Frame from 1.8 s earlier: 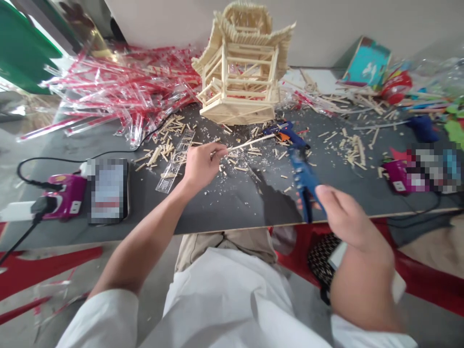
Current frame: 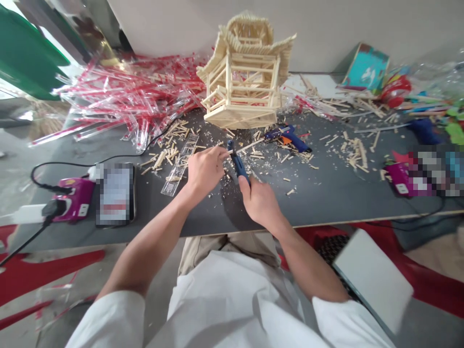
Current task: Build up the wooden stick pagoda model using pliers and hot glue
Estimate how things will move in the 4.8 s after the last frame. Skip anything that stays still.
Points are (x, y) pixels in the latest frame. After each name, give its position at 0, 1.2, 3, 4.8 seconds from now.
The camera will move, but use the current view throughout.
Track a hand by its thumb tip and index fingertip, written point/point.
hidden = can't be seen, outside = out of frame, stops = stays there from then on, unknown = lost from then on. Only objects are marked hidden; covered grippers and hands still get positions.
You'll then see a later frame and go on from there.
blue cutting pliers: (239, 165) (269, 196) stops
blue hot glue gun: (289, 136) (289, 136) (286, 135) (329, 55)
long wooden stick: (246, 147) hidden (255, 160) (255, 160)
left hand: (221, 155)/(227, 156) (235, 154)/(230, 170) (239, 140)/(236, 141) (177, 67)/(165, 67)
right hand: (241, 177)/(244, 191) (236, 159)/(237, 160) (282, 145)/(289, 140) (325, 72)/(326, 59)

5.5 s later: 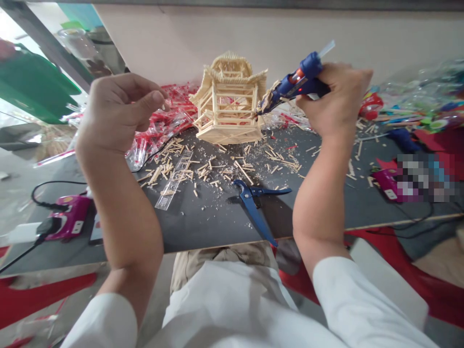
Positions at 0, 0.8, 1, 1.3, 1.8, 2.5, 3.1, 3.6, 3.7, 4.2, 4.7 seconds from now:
blue hot glue gun: (299, 82) (313, 73) (312, 75) (312, 75) (312, 78) (310, 79) (328, 83) (292, 148) stops
short cut wooden stick piece: (167, 103) (167, 104) (167, 104) (169, 105) (187, 109) (185, 109) (194, 118) (216, 126) (224, 126) (235, 129) (254, 115)
right hand: (299, 95)/(293, 83) (308, 95)/(304, 71) (307, 93)/(303, 73) (307, 94)/(303, 75) (306, 97)/(303, 80) (306, 97)/(303, 76) (314, 109)/(321, 97) (299, 114)/(300, 102) (282, 108)/(281, 95) (232, 136)/(235, 131) (257, 113)/(259, 115)

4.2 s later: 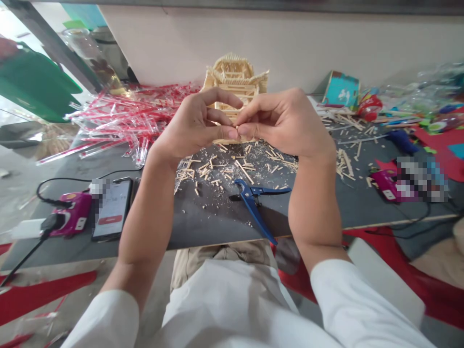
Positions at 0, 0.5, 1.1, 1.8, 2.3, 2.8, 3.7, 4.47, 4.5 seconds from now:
short cut wooden stick piece: (237, 129) (255, 116) (254, 118) (254, 116) (254, 117) (254, 118) (254, 118) hidden hidden
left hand: (240, 138)/(240, 111) (236, 134)/(235, 127) (235, 133)/(233, 131) (234, 134)/(233, 131) (235, 134)/(232, 132) (227, 128)/(225, 127) (213, 128)/(208, 128) (214, 128)/(214, 128) (215, 129)/(215, 129)
right hand: (234, 136)/(237, 131) (259, 113)/(260, 116) (253, 120)/(257, 119) (253, 116)/(256, 114) (253, 115)/(253, 112) (252, 120)/(252, 111) (251, 117)/(255, 115) (283, 114)/(288, 112) (286, 120)/(292, 119)

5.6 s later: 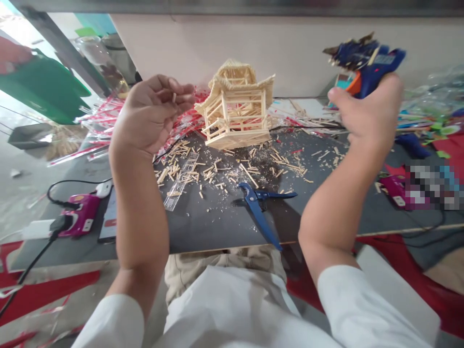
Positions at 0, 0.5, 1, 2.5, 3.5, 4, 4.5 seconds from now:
blue hot glue gun: (369, 65) (308, 60) (272, 84) (272, 83) (271, 85) (316, 71) (303, 156)
short cut wooden stick piece: (175, 98) (185, 91) (193, 97) (196, 94) (208, 103) (218, 114) (221, 119)
left hand: (180, 118)/(178, 95) (198, 102)/(195, 89) (201, 105)/(200, 102) (206, 103)/(201, 97) (216, 111)/(212, 105) (223, 120)/(218, 115) (227, 124)/(222, 113)
right hand: (331, 97)/(351, 83) (293, 91)/(298, 61) (280, 104)/(275, 77) (280, 108)/(278, 67) (274, 105)/(270, 72) (296, 102)/(313, 86) (300, 132)/(315, 130)

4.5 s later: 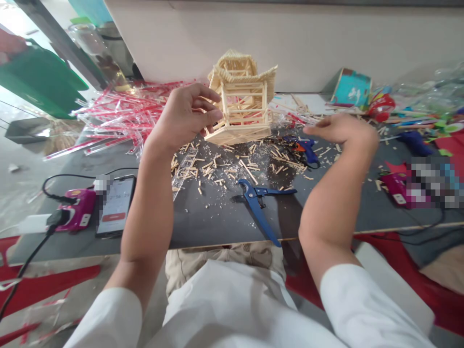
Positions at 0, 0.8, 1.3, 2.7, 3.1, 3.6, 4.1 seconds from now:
short cut wooden stick piece: (220, 112) (229, 119) (230, 115) (227, 114) (228, 114) hidden hidden
left hand: (226, 117)/(221, 105) (230, 124)/(232, 105) (226, 108)/(221, 104) (221, 114)/(224, 114) (223, 114)/(225, 110) stops
right hand: (302, 128)/(317, 126) (223, 121)/(231, 122) (228, 116)/(230, 116) (229, 118)/(228, 110) (232, 117)/(228, 110) (231, 115)/(227, 111) (228, 117)/(226, 109)

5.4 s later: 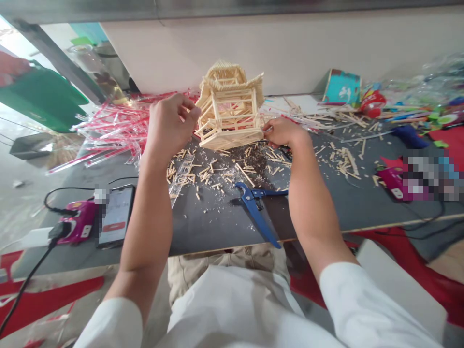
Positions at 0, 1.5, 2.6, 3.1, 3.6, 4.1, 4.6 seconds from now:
wooden stick pagoda model: (229, 108) (221, 114) (213, 115) (212, 117) (211, 115) (226, 101) (223, 95)
left hand: (199, 112)/(196, 115) (204, 114)/(202, 110) (204, 116)/(195, 117) (200, 117)/(194, 118) (204, 119)/(188, 119) (209, 114)/(201, 114) (209, 139)/(203, 138)
right hand: (261, 138)/(262, 136) (241, 126)/(245, 128) unknown

